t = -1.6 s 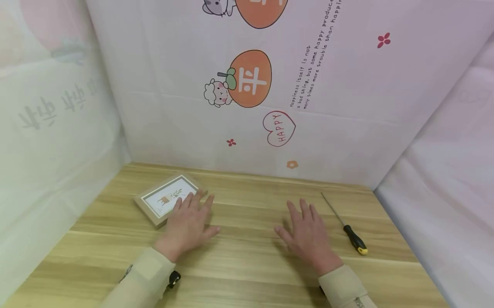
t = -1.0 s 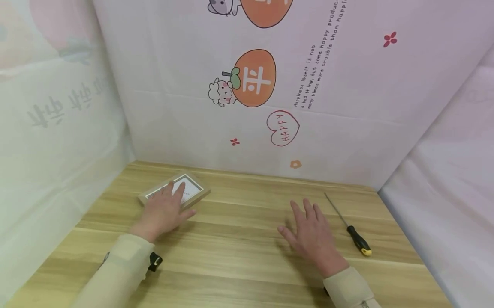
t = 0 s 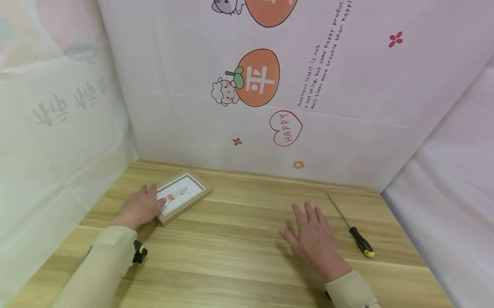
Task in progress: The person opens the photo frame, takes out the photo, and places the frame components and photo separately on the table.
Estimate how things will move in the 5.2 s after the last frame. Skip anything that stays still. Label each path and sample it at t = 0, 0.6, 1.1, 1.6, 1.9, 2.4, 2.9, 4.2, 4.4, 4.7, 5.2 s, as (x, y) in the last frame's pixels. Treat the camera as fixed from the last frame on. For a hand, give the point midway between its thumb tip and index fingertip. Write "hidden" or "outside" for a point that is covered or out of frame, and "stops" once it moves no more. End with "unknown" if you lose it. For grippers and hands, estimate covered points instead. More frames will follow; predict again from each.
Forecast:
wooden photo frame: (178, 195) (179, 196) (179, 197) (181, 198) (183, 198) (188, 198) (192, 200) (203, 204) (205, 205) (208, 205) (214, 207)
left hand: (164, 193) (158, 199) (159, 201) (163, 202) (166, 203) (172, 203) (178, 205) (192, 209) (195, 210) (197, 212) (203, 214)

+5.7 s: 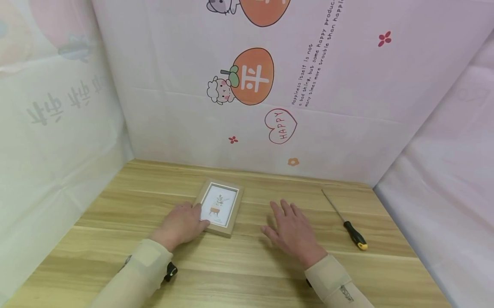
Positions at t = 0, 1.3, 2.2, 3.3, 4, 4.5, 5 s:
wooden photo frame: (218, 206) (229, 208) (236, 210) (248, 212) (253, 214) stops
left hand: (208, 215) (221, 222) (228, 222) (240, 228) (245, 232) (248, 236) (247, 237)
right hand: (272, 215) (250, 218) (259, 225) (270, 227) (277, 230) (279, 233) (281, 232)

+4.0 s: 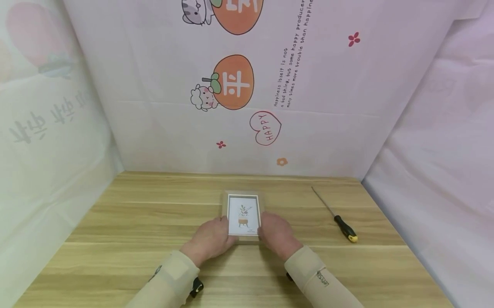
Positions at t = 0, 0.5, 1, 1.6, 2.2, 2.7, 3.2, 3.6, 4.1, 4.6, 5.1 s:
left hand: (236, 233) (239, 237) (238, 238) (240, 239) (240, 238) (240, 238) (240, 239) (251, 233) (265, 236) (257, 228) (252, 223)
right hand: (267, 229) (270, 232) (271, 231) (272, 228) (273, 221) (274, 223) (274, 220) (271, 213) (267, 219) (263, 219) (257, 215)

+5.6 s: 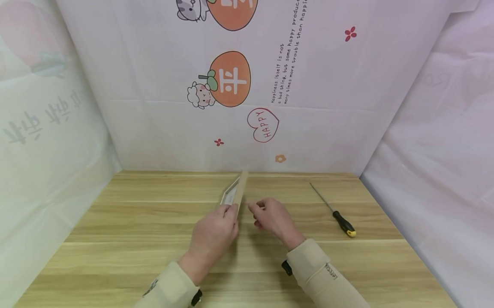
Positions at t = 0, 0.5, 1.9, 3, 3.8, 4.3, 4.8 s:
wooden photo frame: (234, 198) (226, 194) (221, 205) (229, 212) (236, 215) (240, 216) (242, 218)
left hand: (240, 212) (228, 207) (208, 205) (216, 214) (224, 224) (229, 229) (234, 239)
right hand: (256, 207) (257, 209) (256, 222) (256, 224) (262, 225) (265, 225) (267, 225)

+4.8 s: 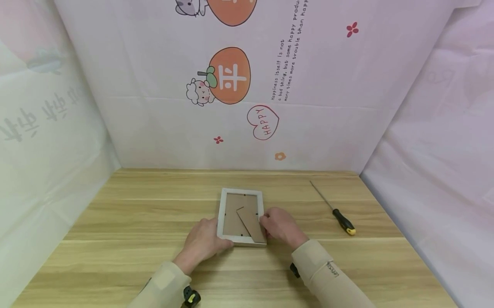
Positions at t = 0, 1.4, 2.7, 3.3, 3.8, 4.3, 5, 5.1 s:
right hand: (267, 223) (272, 220) (273, 219) (309, 205) (333, 209) (343, 210) (347, 223) (347, 224)

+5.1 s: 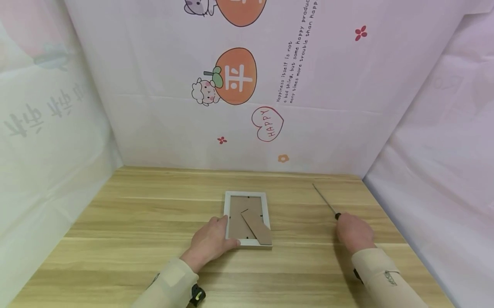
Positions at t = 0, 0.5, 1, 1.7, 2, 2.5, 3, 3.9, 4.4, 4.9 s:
black and yellow screwdriver: (337, 215) (334, 214) (334, 214) (327, 205) (324, 205) (318, 207) (310, 209) (299, 210) (293, 213) (292, 214)
right hand: (350, 228) (349, 228) (351, 228) (343, 221) (340, 219) (332, 221) (322, 217) (306, 218) (301, 220) (299, 220)

